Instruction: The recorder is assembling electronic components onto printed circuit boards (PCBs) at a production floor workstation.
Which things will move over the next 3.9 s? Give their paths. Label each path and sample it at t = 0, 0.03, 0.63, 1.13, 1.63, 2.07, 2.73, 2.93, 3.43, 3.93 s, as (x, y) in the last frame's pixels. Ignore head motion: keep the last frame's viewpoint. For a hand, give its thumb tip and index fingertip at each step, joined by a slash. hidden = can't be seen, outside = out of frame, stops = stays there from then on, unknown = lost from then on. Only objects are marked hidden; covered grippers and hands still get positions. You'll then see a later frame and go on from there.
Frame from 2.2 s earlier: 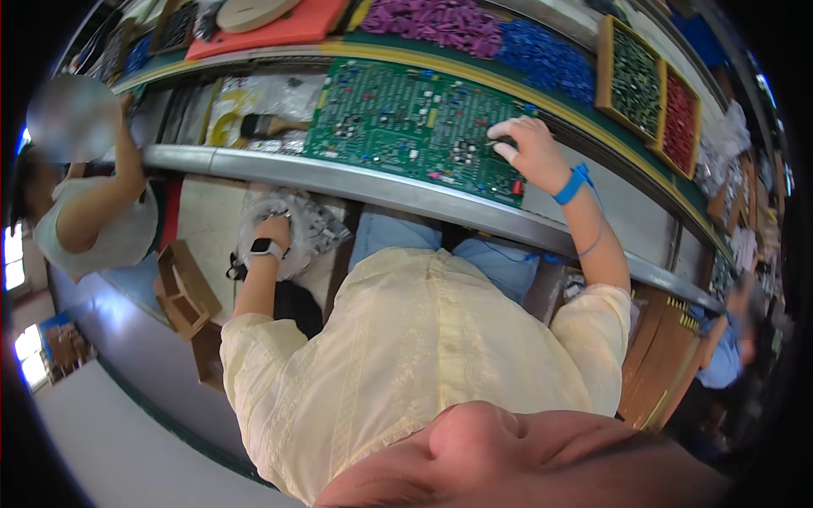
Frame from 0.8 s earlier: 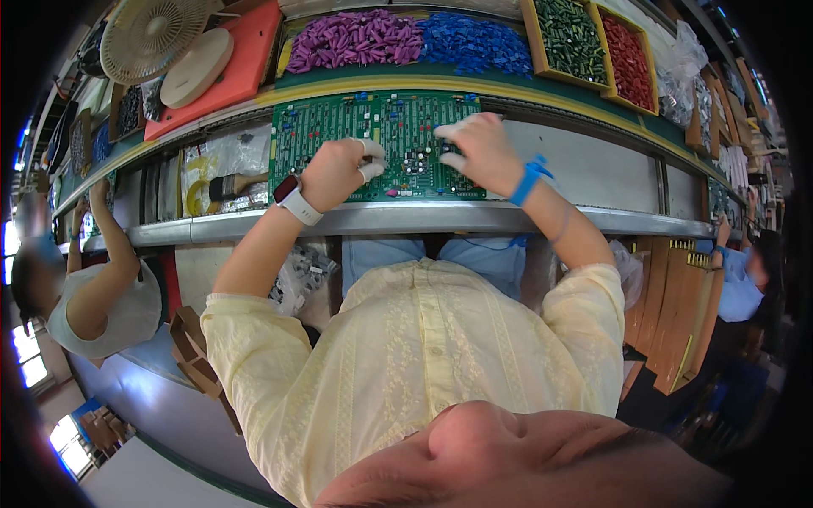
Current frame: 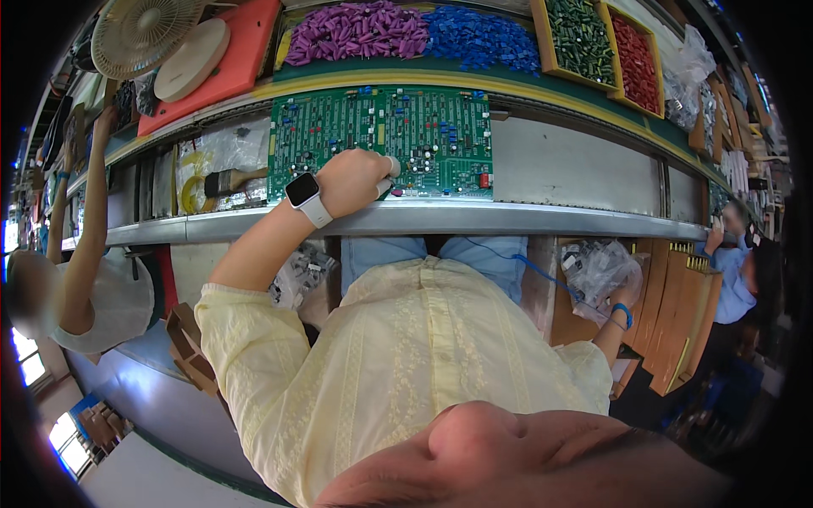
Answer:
green printed circuit board: (327, 138) (327, 138) (327, 138) (327, 138) (327, 138) (327, 138) (326, 141) (343, 139) (371, 145) (371, 145)
green printed circuit board: (438, 142) (438, 142) (438, 142) (438, 142) (438, 142) (452, 142) (464, 146) (464, 146) (464, 146) (479, 145)
left hand: (384, 183)/(389, 175) (384, 183)/(389, 175) (384, 188)/(390, 181) (393, 185)/(391, 183) (388, 184)/(388, 181) (403, 184)/(404, 180) (278, 168)/(263, 145) (298, 165)/(277, 139) (422, 78)/(419, 64) (429, 58)/(430, 53)
right hand: (621, 283)/(625, 274) (624, 280)/(630, 269) (626, 284)/(637, 270) (626, 275)/(635, 269) (626, 274)/(634, 267) (622, 285)/(633, 274) (657, 272)/(642, 274) (649, 227)/(630, 221) (526, 172)/(518, 160) (511, 175)/(505, 156)

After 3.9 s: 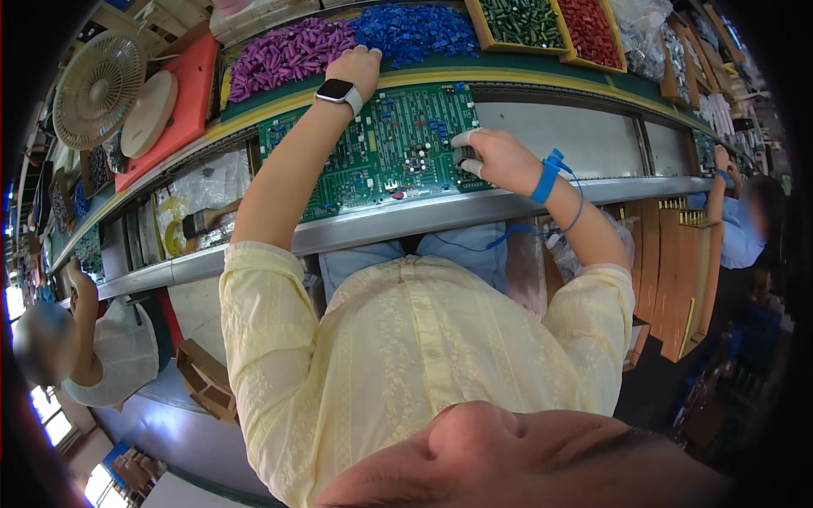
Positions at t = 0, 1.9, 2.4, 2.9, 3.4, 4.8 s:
small blue component: hidden hidden (402, 52) (411, 57) (388, 77) (347, 126)
left hand: (369, 64)/(370, 58) (315, 149)/(315, 146) (321, 144)/(322, 142) (321, 138)/(321, 134) (323, 139)/(322, 136) (324, 149)/(329, 141)
right hand: (468, 164)/(459, 145) (423, 52)/(420, 45) (399, 55)/(400, 48) (408, 61)/(409, 53) (384, 82)/(383, 72) (348, 135)/(344, 125)

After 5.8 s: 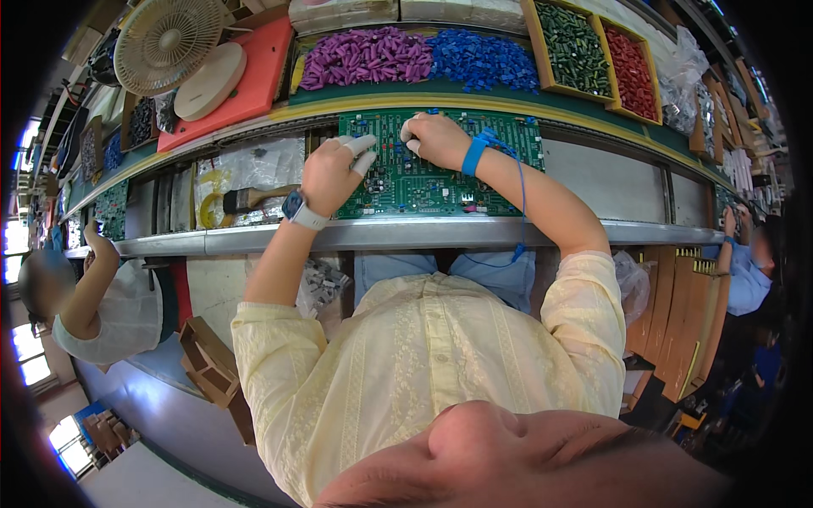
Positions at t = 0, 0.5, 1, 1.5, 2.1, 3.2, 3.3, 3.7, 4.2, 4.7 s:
small blue component: hidden hidden hidden hidden hidden hidden hidden (298, 196) (402, 195) (422, 148)
left hand: (370, 160)/(372, 142) (333, 210)/(327, 193) (320, 211)/(313, 196) (323, 208)/(312, 190) (292, 203)/(285, 189) (201, 230)/(204, 213) (205, 229)/(209, 212) (270, 193)/(279, 177) (355, 177)/(399, 165) (327, 207)/(320, 174)
right hand: (410, 144)/(407, 140) (412, 147)/(409, 143) (523, 121)/(522, 112) (576, 134)/(575, 126) (576, 135)/(574, 128) (433, 165)/(423, 154) (433, 163)/(423, 154) (419, 164)/(414, 155) (410, 199)/(401, 188) (429, 152)/(422, 148)

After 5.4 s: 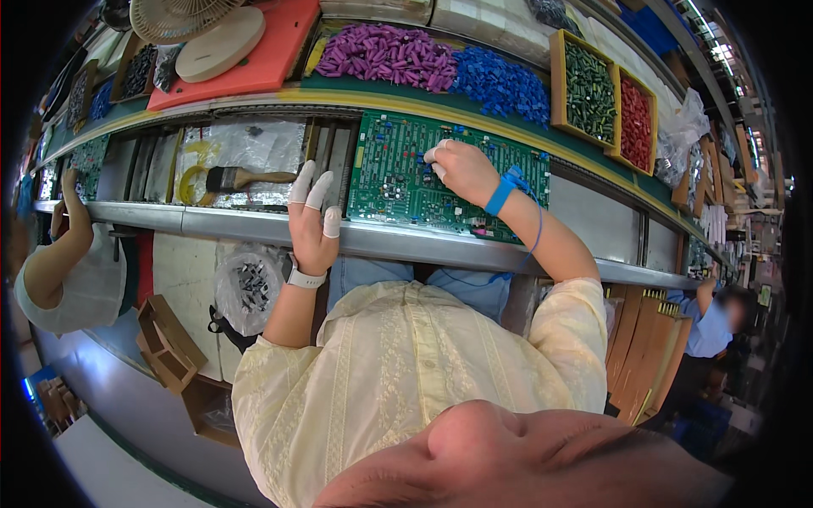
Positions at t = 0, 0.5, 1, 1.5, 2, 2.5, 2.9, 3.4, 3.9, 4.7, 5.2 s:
small red component: hidden hidden hidden hidden hidden hidden hidden hidden (627, 139) (483, 205) (464, 212)
small purple capacitor: hidden hidden hidden hidden hidden hidden hidden hidden (393, 178) (362, 210) (365, 210)
left hand: (337, 206)/(327, 174) (334, 205)/(327, 175) (362, 151)/(364, 128) (387, 100)/(387, 88) (423, 81)/(417, 70) (391, 82)/(388, 70) (374, 87)/(381, 77) (354, 78)/(357, 72) (388, 177)/(397, 170) (355, 211)/(362, 207) (361, 215)/(368, 208)
right hand: (436, 166)/(431, 162) (433, 170)/(428, 165) (460, 114)/(457, 109) (555, 89)/(553, 82) (611, 127)/(611, 120) (617, 141)/(623, 140) (618, 144)/(622, 138) (615, 140)/(617, 135) (628, 136)/(631, 132) (485, 214)/(476, 195) (469, 218)/(467, 207)

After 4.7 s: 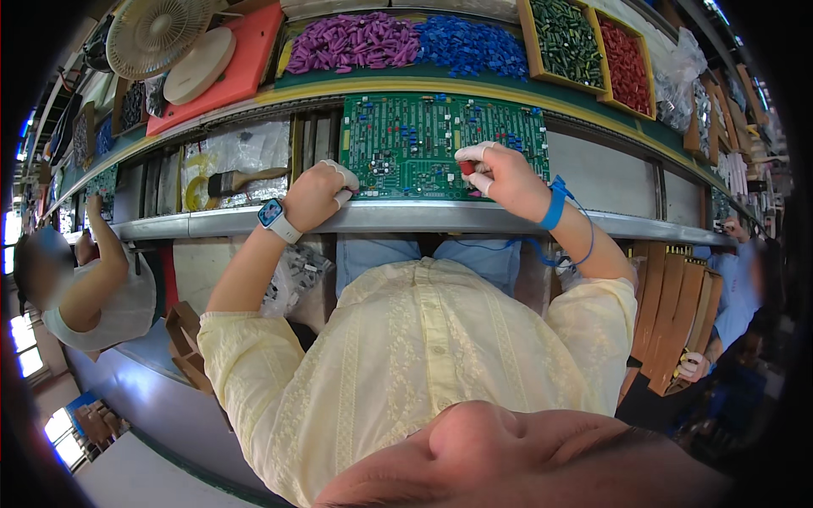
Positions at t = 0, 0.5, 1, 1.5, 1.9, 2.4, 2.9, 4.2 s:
small red component: (466, 166) (450, 177) stops
small purple capacitor: (351, 190) (353, 190) (354, 188) (357, 189) (365, 186) (370, 193) stops
left hand: (345, 192)/(351, 187) (351, 195)/(356, 188) (350, 191)/(359, 177) (353, 192)/(362, 175) (357, 190)/(367, 180) (359, 195)/(369, 174) (439, 135)/(444, 114) (381, 163)/(384, 152)
right hand: (473, 177)/(460, 159) (458, 183)/(455, 173) (459, 183)/(461, 178) (459, 178)/(464, 161) (578, 68)/(583, 64) (573, 59)/(574, 55) (528, 73)/(524, 62) (567, 63)/(562, 53)

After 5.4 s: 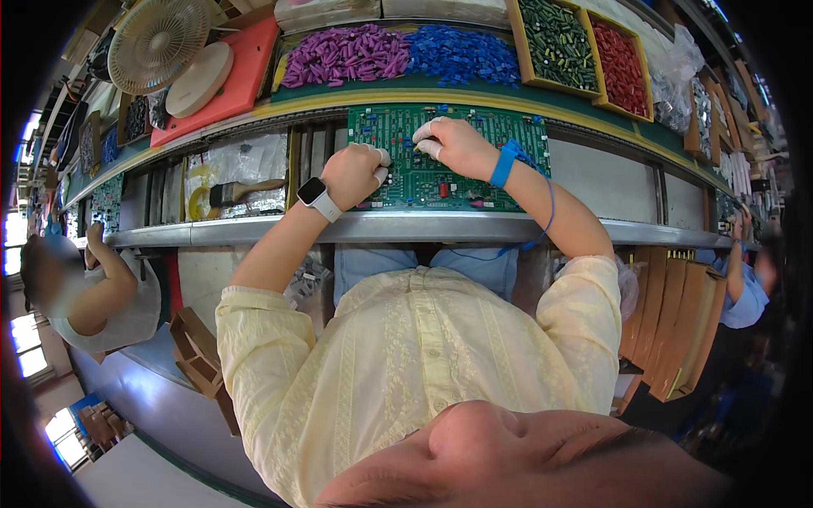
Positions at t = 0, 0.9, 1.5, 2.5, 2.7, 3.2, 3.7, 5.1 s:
small dark green capacitor: (418, 144) (407, 155) (405, 160) hidden hidden hidden hidden hidden
left hand: (380, 172)/(382, 166) (280, 207)/(276, 196) (260, 276)/(260, 276) (279, 227)/(279, 206) (330, 188)/(334, 166) (357, 195)/(363, 181) (361, 195)/(369, 183) (370, 194)/(377, 183)
right hand: (421, 147)/(418, 143) (413, 158)/(407, 155) (412, 166)/(407, 153) (540, 343)/(546, 336) (598, 293)/(600, 287) (602, 296)/(604, 291) (608, 300)/(613, 296) (448, 183)/(434, 159)

